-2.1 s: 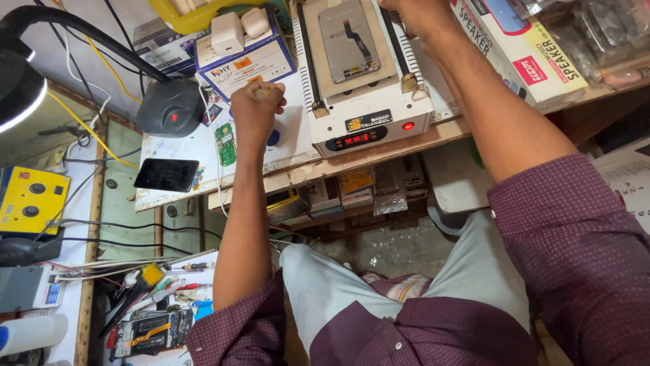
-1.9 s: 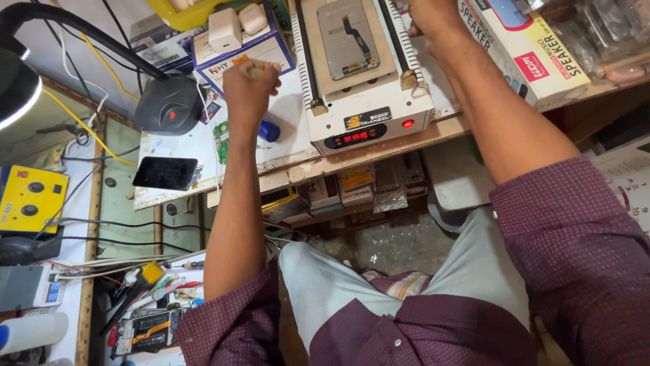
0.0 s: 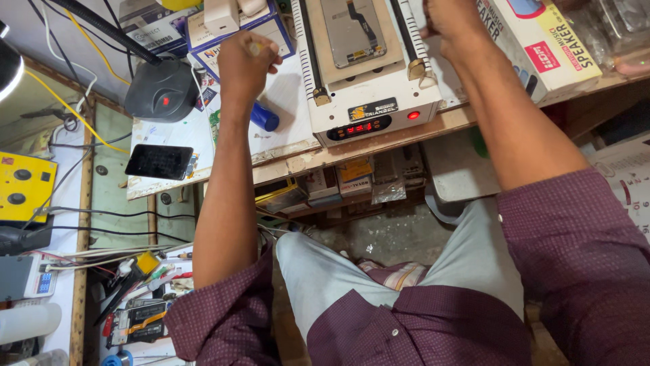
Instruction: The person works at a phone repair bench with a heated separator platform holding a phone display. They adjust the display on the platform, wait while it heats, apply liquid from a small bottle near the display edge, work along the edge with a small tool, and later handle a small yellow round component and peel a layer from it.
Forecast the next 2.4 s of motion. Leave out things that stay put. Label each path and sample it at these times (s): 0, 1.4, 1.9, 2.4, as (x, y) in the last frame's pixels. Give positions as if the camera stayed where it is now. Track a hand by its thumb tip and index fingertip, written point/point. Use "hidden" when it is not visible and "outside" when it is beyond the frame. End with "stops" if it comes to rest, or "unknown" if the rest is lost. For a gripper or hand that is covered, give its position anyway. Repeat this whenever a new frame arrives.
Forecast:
small yellow wire spool: (255, 48) (272, 88) (255, 73) (263, 34)
left hand: (273, 44)/(273, 46) (293, 84)/(294, 79) (272, 73)/(275, 70) (278, 33)/(280, 29)

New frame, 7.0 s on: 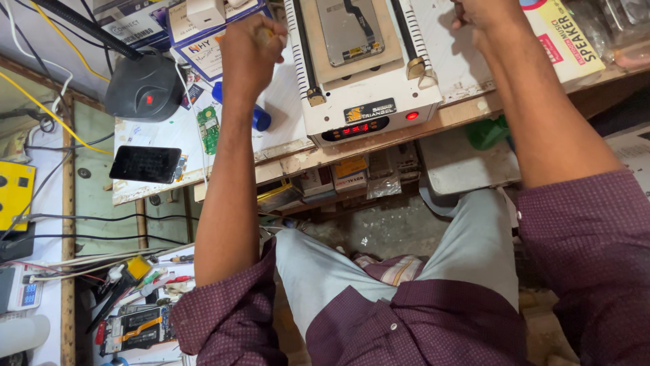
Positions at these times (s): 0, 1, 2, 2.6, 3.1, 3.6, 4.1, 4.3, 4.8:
small yellow wire spool: (265, 36) (264, 24) (274, 60) (287, 70) (289, 73) (287, 70) (292, 67) (288, 75) (265, 112)
green screwdriver with white cap: hidden hidden (462, 30) (458, 27) (462, 16) (470, 17) (481, 13) (467, 14) (426, 20)
left hand: (280, 37)/(281, 33) (276, 27)/(277, 24) (287, 52)/(289, 50) (296, 67)/(300, 65) (301, 67)/(303, 66) (303, 65)/(304, 64) (307, 61)/(309, 57) (304, 70)/(306, 66) (282, 105)/(282, 101)

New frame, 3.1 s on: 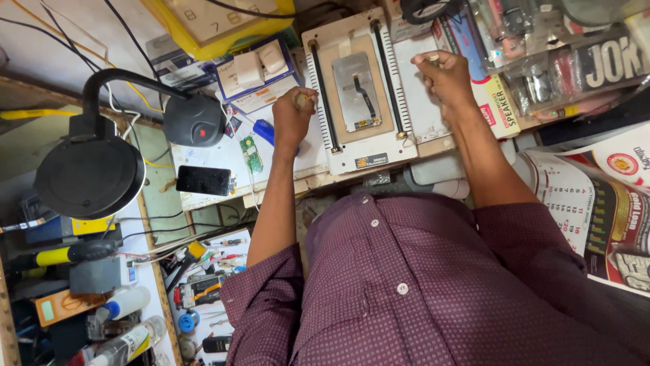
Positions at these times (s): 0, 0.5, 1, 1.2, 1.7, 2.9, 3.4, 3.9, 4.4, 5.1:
small yellow wire spool: (303, 101) (301, 99) (306, 98) (303, 105) (285, 133) (300, 123) (292, 137) (300, 104) (307, 86) (306, 108)
green screwdriver with white cap: (436, 65) (442, 63) (450, 59) (440, 57) (410, 62) (426, 66) (410, 67) (441, 89) (449, 112) (450, 93)
left hand: (312, 97)/(314, 94) (314, 96)/(315, 94) (318, 95)/(319, 91) (315, 101)/(317, 98) (298, 128)/(298, 124) (313, 122)/(316, 115) (304, 135)/(307, 132) (311, 104)/(312, 100) (316, 87)/(316, 83) (321, 108)/(321, 103)
right hand: (416, 60)/(416, 61) (423, 58)/(426, 65) (429, 54)/(433, 60) (422, 54)/(426, 60) (390, 61)/(395, 63) (407, 66)/(408, 68) (390, 66)/(393, 69) (419, 88)/(420, 88) (428, 111)/(429, 113) (431, 95)/(430, 97)

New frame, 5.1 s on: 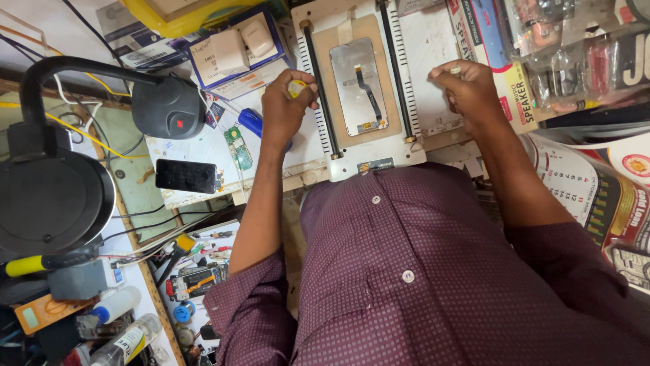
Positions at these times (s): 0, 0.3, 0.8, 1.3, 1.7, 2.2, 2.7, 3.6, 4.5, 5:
small yellow wire spool: (296, 88) (300, 110) (292, 140) (279, 103) (301, 80) (302, 122) (294, 149) (309, 91) (313, 164) (285, 138)
green screwdriver with white cap: (456, 72) (447, 62) (428, 57) (444, 68) (471, 103) (459, 67) (433, 59) (478, 99) (437, 55) (446, 59)
left hand: (312, 88)/(312, 82) (317, 109)/(320, 102) (310, 137)/(312, 132) (296, 103)/(295, 98) (318, 83)/(317, 81) (317, 125)/(322, 117) (309, 149)/(313, 143) (323, 95)/(325, 89) (329, 163)/(332, 157) (298, 140)/(302, 134)
right hand: (435, 74)/(434, 75) (424, 65)/(425, 68) (405, 58)/(411, 63) (422, 67)/(426, 73) (447, 101)/(452, 106) (434, 68)/(438, 75) (409, 62)/(416, 62) (453, 97)/(453, 99) (413, 62)/(419, 59) (420, 64)/(418, 55)

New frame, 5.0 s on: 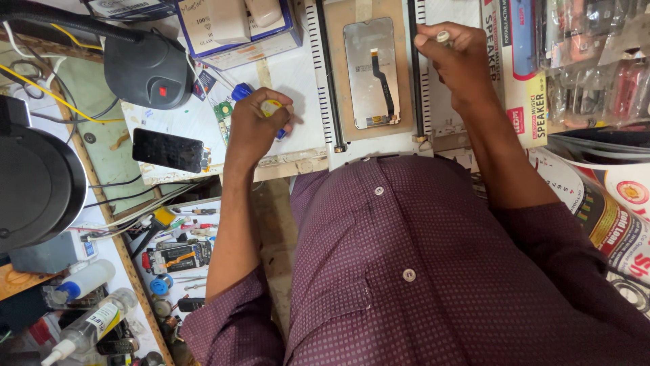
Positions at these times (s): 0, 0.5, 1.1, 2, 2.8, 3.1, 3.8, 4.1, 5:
small yellow wire spool: (270, 108) (292, 69) (295, 69) (293, 132) (278, 86) (297, 59) (290, 103) (291, 138) (299, 60)
green screwdriver with white cap: (444, 39) (470, 78) (473, 69) (435, 38) (451, 70) (467, 86) (446, 54) (426, 36) (453, 108)
left hand: (285, 112)/(289, 105) (307, 74)/(310, 68) (312, 75)/(315, 71) (309, 137)/(312, 131) (295, 91)/(295, 86) (312, 66)/(313, 61) (306, 108)/(309, 101) (307, 139)/(308, 131) (314, 70)/(317, 65)
right hand: (418, 41)/(416, 31) (444, 76)/(437, 73) (449, 68)/(446, 67) (411, 43)/(412, 29) (428, 69)/(430, 70) (443, 85)/(446, 87) (423, 58)/(423, 58) (405, 45)/(405, 43) (435, 107)/(434, 108)

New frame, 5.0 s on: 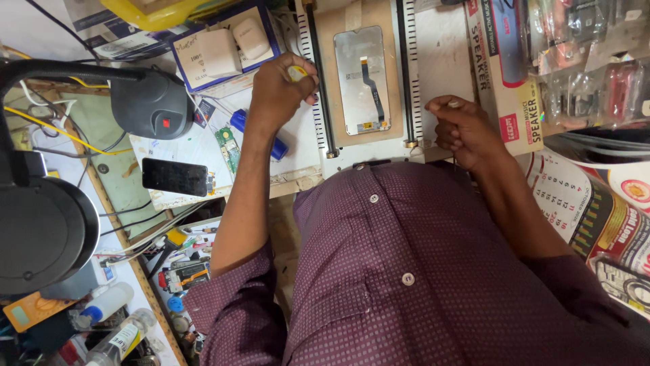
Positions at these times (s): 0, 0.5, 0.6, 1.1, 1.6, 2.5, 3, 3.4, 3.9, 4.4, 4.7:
small yellow wire spool: (297, 73) (288, 110) (294, 123) (291, 193) (262, 152) (293, 125) (293, 142) (279, 126) (398, 79) (421, 75) (429, 78)
green screwdriver with white cap: (454, 106) (449, 65) (441, 59) (425, 43) (477, 65) (417, 65) (361, 86) (385, 84) (438, 84) (465, 80) (473, 95)
left hand: (312, 81)/(314, 76) (308, 114)/(310, 108) (311, 126)/(313, 120) (305, 195)/(310, 189) (284, 145)/(282, 138) (313, 125)/(306, 103) (308, 145)/(303, 132) (315, 116)/(313, 109) (438, 86)/(448, 72) (458, 81)/(447, 91) (465, 83)/(451, 94)
right hand: (435, 106)/(434, 107) (428, 71)/(428, 71) (420, 65)/(420, 66) (402, 50)/(402, 50) (449, 69)/(453, 67) (408, 70)/(405, 39) (350, 111)/(338, 62) (385, 93)/(394, 26) (443, 88)/(452, 27) (466, 85)/(487, 39) (489, 84)/(475, 74)

